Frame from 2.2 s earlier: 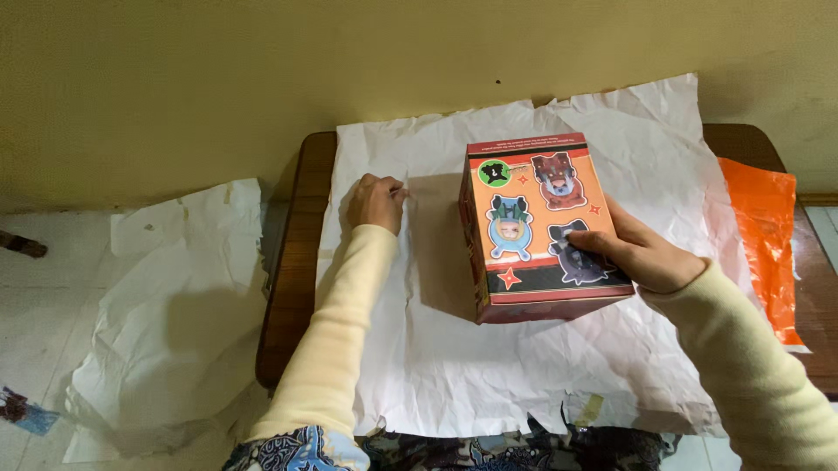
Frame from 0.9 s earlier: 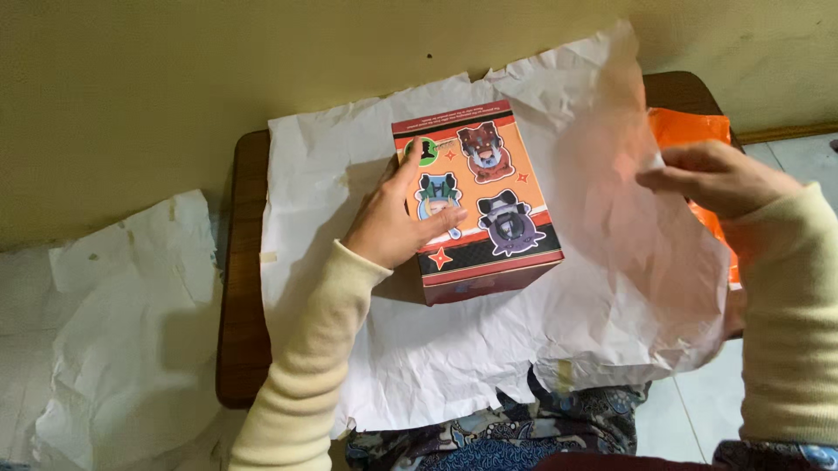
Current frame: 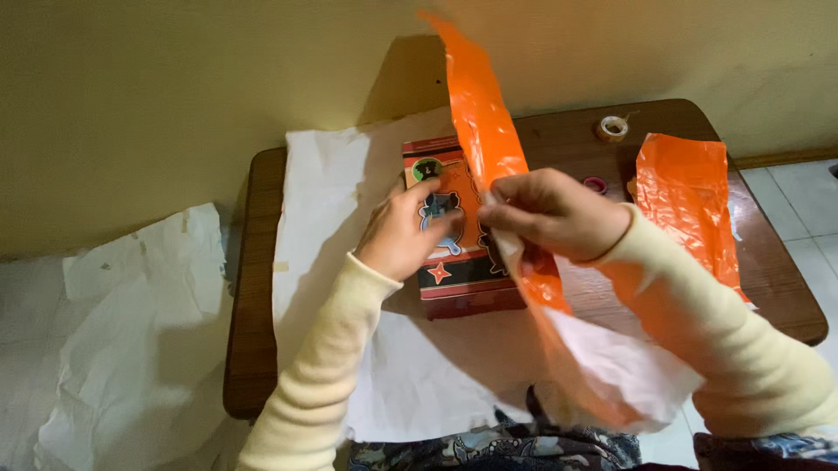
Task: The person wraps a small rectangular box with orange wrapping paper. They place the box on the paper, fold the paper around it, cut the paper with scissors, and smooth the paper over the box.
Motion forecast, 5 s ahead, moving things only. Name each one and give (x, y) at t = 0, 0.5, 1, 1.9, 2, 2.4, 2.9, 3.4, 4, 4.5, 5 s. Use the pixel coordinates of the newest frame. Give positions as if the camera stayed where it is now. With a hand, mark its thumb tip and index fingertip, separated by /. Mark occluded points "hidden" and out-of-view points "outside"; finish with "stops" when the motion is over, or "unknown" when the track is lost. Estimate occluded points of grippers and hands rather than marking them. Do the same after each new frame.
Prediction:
cartoon-printed rectangular box: (465, 225) (446, 222) (443, 229) (436, 233) (436, 232) (431, 232) (402, 208) (398, 207) (406, 205) (410, 216) (422, 215)
large orange and white wrapping paper: (465, 255) (450, 255) (450, 254) (432, 260) (434, 259) (431, 266) (401, 240) (389, 247) (382, 245) (390, 238) (404, 220)
left hand: (460, 212)/(442, 180) (463, 188)/(437, 211) (447, 201)/(425, 214) (429, 205)/(405, 213) (430, 208)/(405, 215) (314, 235)/(278, 220) (336, 153)/(326, 135) (376, 272)/(338, 199) (337, 272)/(339, 237) (306, 183)/(254, 130) (341, 133)/(325, 109)
right hand: (487, 214)/(502, 237) (453, 225)/(456, 239) (525, 238)/(542, 166) (509, 254)/(518, 178) (480, 258)/(476, 176) (465, 270)/(446, 200) (391, 256)/(421, 184) (437, 220)/(427, 166) (453, 196)/(429, 133) (452, 220)/(413, 165) (455, 235)/(415, 179)

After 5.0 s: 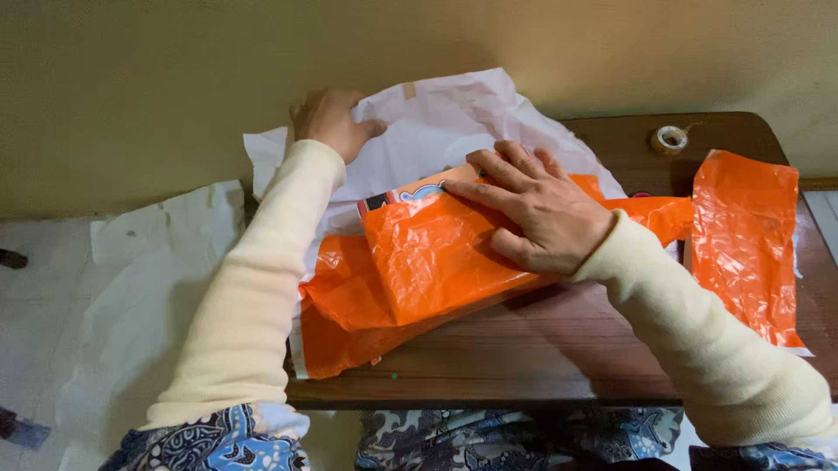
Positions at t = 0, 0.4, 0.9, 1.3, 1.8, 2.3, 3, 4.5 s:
left hand: (381, 128)/(366, 102) (386, 149)/(359, 88) (454, 280)/(435, 220) (473, 295)/(430, 222) (390, 333)/(350, 222) (284, 354)/(288, 339) (251, 285)/(214, 267) (502, 287)/(473, 207)
right hand: (491, 243)/(455, 182) (490, 241)/(458, 179) (452, 271)/(444, 202) (488, 256)/(500, 184) (498, 278)/(495, 186) (503, 274)/(498, 184) (497, 277)/(493, 188) (469, 112)/(454, 73)

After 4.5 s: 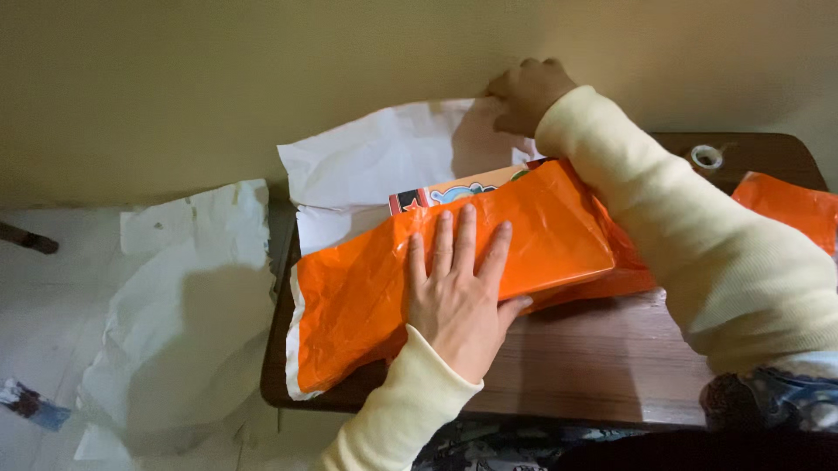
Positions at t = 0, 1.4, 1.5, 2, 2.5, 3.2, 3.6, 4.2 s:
large orange and white wrapping paper: (458, 229) (480, 242) (481, 241) (473, 238) (481, 245) stops
left hand: (527, 305)/(502, 222) (486, 253)/(427, 183) (487, 253)/(427, 178) (486, 249)/(423, 200) (461, 237)/(416, 193) (364, 234)/(335, 195) (508, 313)/(465, 153) (499, 310)/(472, 191)
right hand: (498, 125)/(484, 86) (605, 153)/(615, 135) (612, 143)/(623, 110) (525, 278)/(531, 192) (492, 233)/(468, 189) (492, 238)/(492, 167) (493, 237)/(494, 175) (631, 161)/(637, 147)

